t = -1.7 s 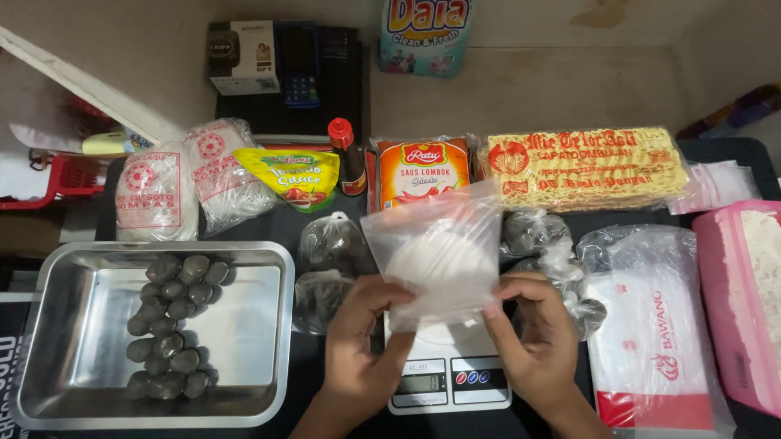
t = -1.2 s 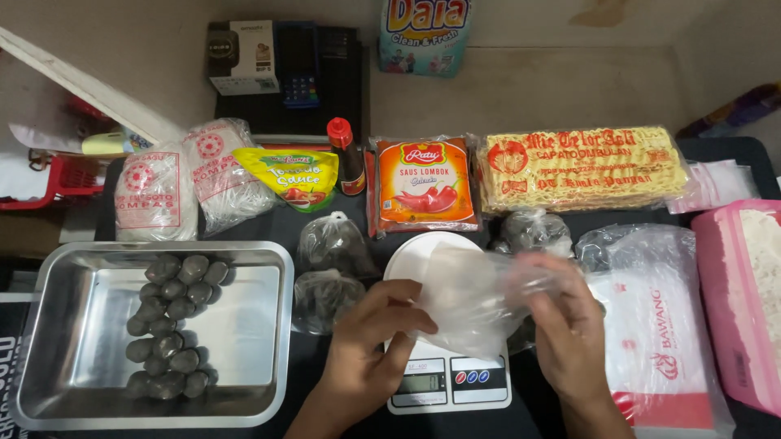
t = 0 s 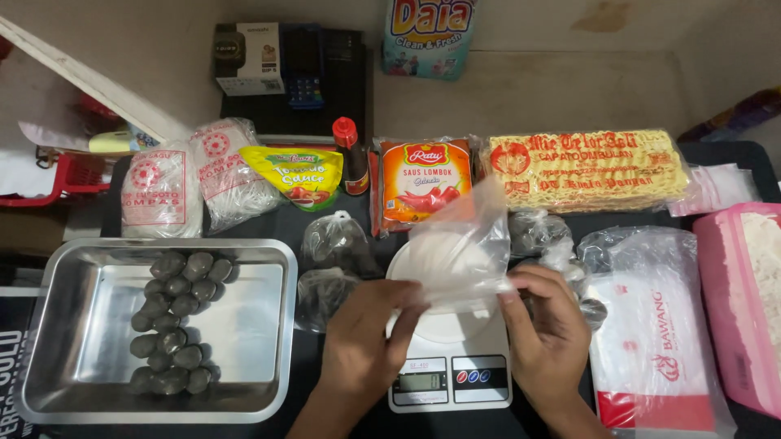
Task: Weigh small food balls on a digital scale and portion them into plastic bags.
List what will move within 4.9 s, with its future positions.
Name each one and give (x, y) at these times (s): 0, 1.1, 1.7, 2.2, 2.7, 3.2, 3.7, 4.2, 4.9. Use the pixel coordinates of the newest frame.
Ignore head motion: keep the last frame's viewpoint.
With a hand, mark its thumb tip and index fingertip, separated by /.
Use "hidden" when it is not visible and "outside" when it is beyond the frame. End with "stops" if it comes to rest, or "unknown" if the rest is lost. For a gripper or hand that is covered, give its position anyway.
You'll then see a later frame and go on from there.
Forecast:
clear plastic bag: (459, 262) (454, 317) (461, 324) (458, 303) (457, 322) (454, 331) (428, 269) (441, 283) (461, 312)
left hand: (420, 305)/(417, 297) (403, 310)/(412, 305) (427, 334)/(420, 313) (407, 319)/(422, 311) (400, 323)/(428, 327) (402, 314)/(425, 307) (400, 304)/(390, 307) (393, 309)/(389, 309) (412, 293)/(417, 289)
right hand: (507, 290)/(506, 283) (516, 321)/(496, 319) (485, 311)/(503, 330) (499, 331)/(505, 325) (499, 323)/(494, 254) (504, 302)/(513, 280) (475, 311)/(503, 287) (471, 327)/(508, 294) (509, 300)/(493, 311)

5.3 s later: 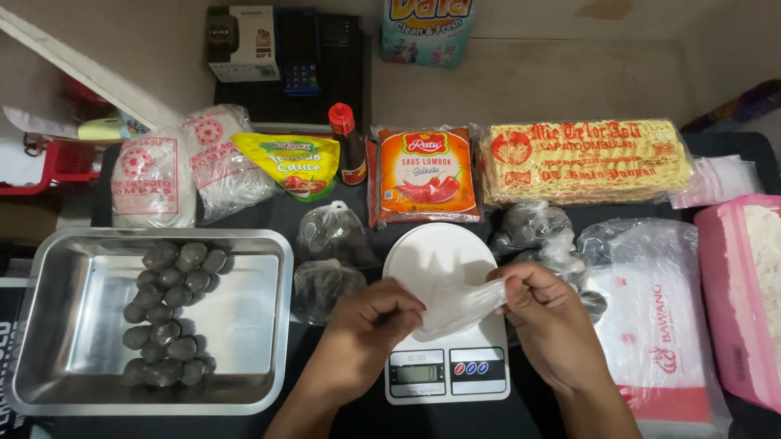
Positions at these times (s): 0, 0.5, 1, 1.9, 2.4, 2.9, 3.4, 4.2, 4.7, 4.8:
clear plastic bag: (460, 307) (455, 318) (465, 310) (450, 308) (471, 316) (447, 262) (459, 303) (447, 317) (427, 308) (426, 304)
left hand: (419, 317)/(424, 319) (409, 304)/(412, 300) (439, 323)/(426, 314) (406, 311)/(430, 302) (421, 315)/(445, 317) (414, 297)/(409, 285) (422, 314)/(425, 322) (418, 314)/(400, 329) (383, 310)/(386, 306) (380, 317)/(391, 296)
right hand: (510, 283)/(499, 285) (517, 307)/(483, 310) (482, 306)/(515, 314) (491, 291)/(481, 289) (511, 278)/(501, 271) (497, 290)/(502, 277) (499, 286)/(482, 288) (461, 305)/(483, 332) (433, 335)/(469, 292) (425, 335)/(470, 295)

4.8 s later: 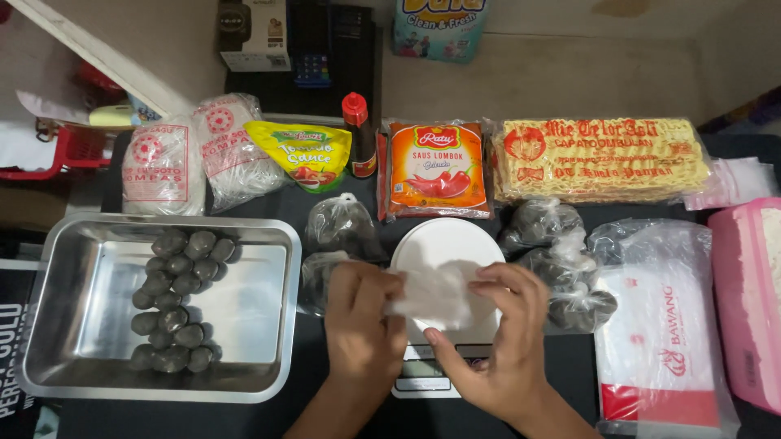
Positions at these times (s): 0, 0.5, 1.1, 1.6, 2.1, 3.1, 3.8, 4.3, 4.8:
clear plastic bag: (433, 296) (452, 315) (441, 304) (453, 307) (447, 305) (448, 279) (451, 274) (460, 271) (466, 267)
left hand: (386, 308)/(398, 288) (411, 297)/(430, 293) (415, 316)/(427, 281) (424, 324)/(440, 322) (411, 315)/(430, 280) (432, 297)/(451, 280) (427, 292)/(443, 260) (443, 286)/(457, 239) (465, 271)/(457, 246)
right hand: (431, 328)/(478, 288) (488, 318)/(476, 269) (439, 336)/(462, 299) (493, 287)/(496, 288) (468, 345)/(468, 311) (463, 304)/(464, 296) (467, 292)/(464, 280) (469, 293)/(474, 275) (485, 272)/(479, 265)

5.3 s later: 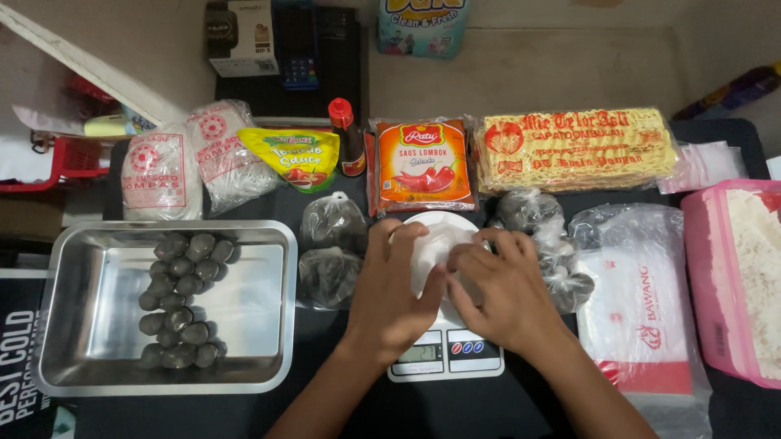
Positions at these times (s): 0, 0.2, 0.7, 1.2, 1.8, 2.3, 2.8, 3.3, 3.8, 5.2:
dark food ball: (201, 245) (201, 245) (201, 245) (201, 245) (201, 245) (201, 245) (201, 245) hidden hidden (400, 266)
dark food ball: (222, 251) (222, 251) (222, 251) (222, 251) (222, 251) (222, 251) (222, 251) (218, 246) (269, 256) (257, 259)
left hand: (432, 267)/(424, 233) (421, 277)/(430, 249) (422, 276)/(429, 236) (445, 299)/(438, 275) (425, 270)/(422, 243) (404, 272)/(405, 246) (210, 266)/(194, 250) (222, 261)/(206, 239) (264, 273)/(258, 245) (395, 285)/(400, 251)
right hand: (450, 280)/(455, 275) (456, 261)/(461, 267) (456, 278)/(456, 273) (449, 266)/(449, 268) (466, 262)/(466, 241) (470, 277)/(471, 251) (490, 271)/(492, 249) (487, 272)/(487, 259) (487, 276)/(486, 259) (463, 265)/(466, 247)

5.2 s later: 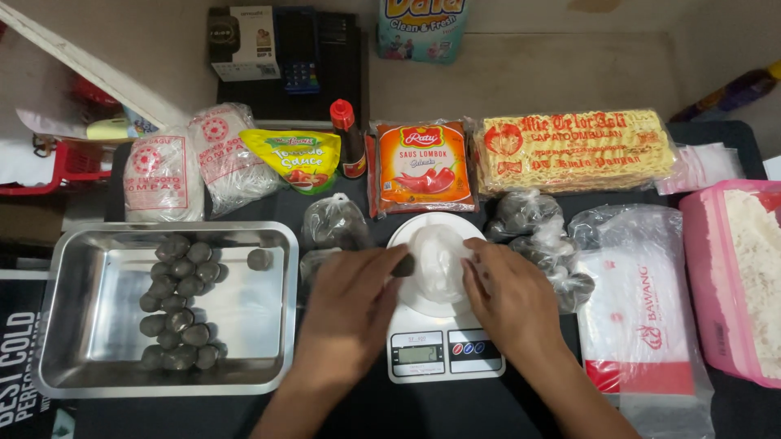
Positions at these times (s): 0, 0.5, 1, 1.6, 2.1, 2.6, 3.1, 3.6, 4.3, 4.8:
clear plastic bag: (438, 262) (451, 267) (450, 266) (452, 266) (446, 265) (455, 270) (450, 266) (448, 264) (443, 263) (442, 262)
dark food ball: (403, 265) (439, 255) (435, 255) (424, 253) stops
dark food ball: (259, 260) (259, 260) (259, 260) (265, 256) (309, 258) (446, 270) (432, 265) (430, 260) (421, 254) (425, 251)
left hand: (397, 284)/(402, 249) (432, 259)/(435, 252) (436, 267)/(431, 260) (264, 272)/(253, 239) (312, 282)/(299, 249) (437, 286)/(447, 259) (436, 308)/(446, 276) (433, 285)/(440, 266) (431, 293)/(426, 272) (424, 279)/(421, 267)
right hand: (465, 265)/(468, 246) (470, 244)/(465, 249) (456, 297)/(454, 288) (497, 288)/(496, 271) (451, 298)/(442, 290) (478, 288)/(468, 278) (467, 289)/(465, 276) (473, 291)/(459, 284) (469, 284)/(452, 281) (475, 280)/(459, 279)

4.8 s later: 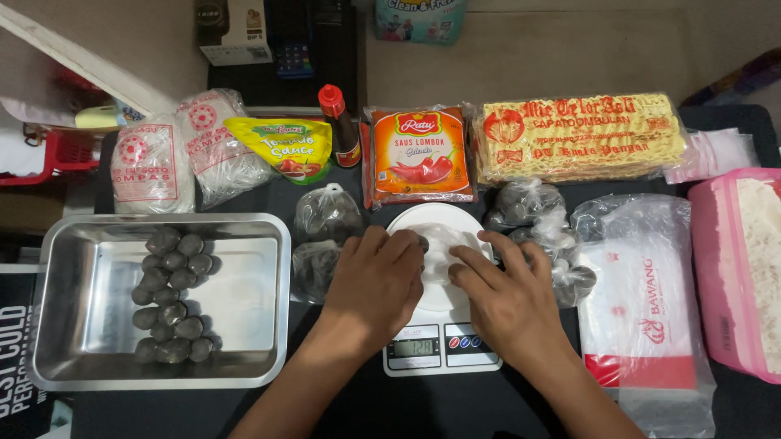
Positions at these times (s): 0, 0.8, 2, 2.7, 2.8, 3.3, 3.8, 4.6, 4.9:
dark food ball: (421, 245) (411, 265) (411, 265) (411, 265) (411, 265) (411, 265) (411, 265) (411, 265) hidden
dark food ball: (190, 244) (190, 244) (208, 229) (335, 236) (353, 237) (438, 242) stops
dark food ball: (200, 263) (200, 263) (200, 263) (200, 263) (200, 263) (200, 263) (261, 266) (372, 270) (433, 266)
dark food ball: hidden hidden (195, 249) (222, 249) stops
left hand: (419, 273)/(416, 261) (273, 265)/(278, 244) (219, 242)/(193, 222) (426, 255)/(437, 246) (417, 266)/(438, 235) (425, 256)/(435, 243) (210, 280)/(196, 241) (370, 280)/(386, 259) (424, 272)/(440, 261)
right hand: (473, 275)/(456, 274) (466, 274)/(460, 270) (471, 259)/(470, 235) (468, 253)/(471, 246) (465, 255)/(469, 248) (470, 252)/(475, 232) (482, 269)/(483, 251) (458, 291)/(448, 276) (461, 289)/(450, 278)

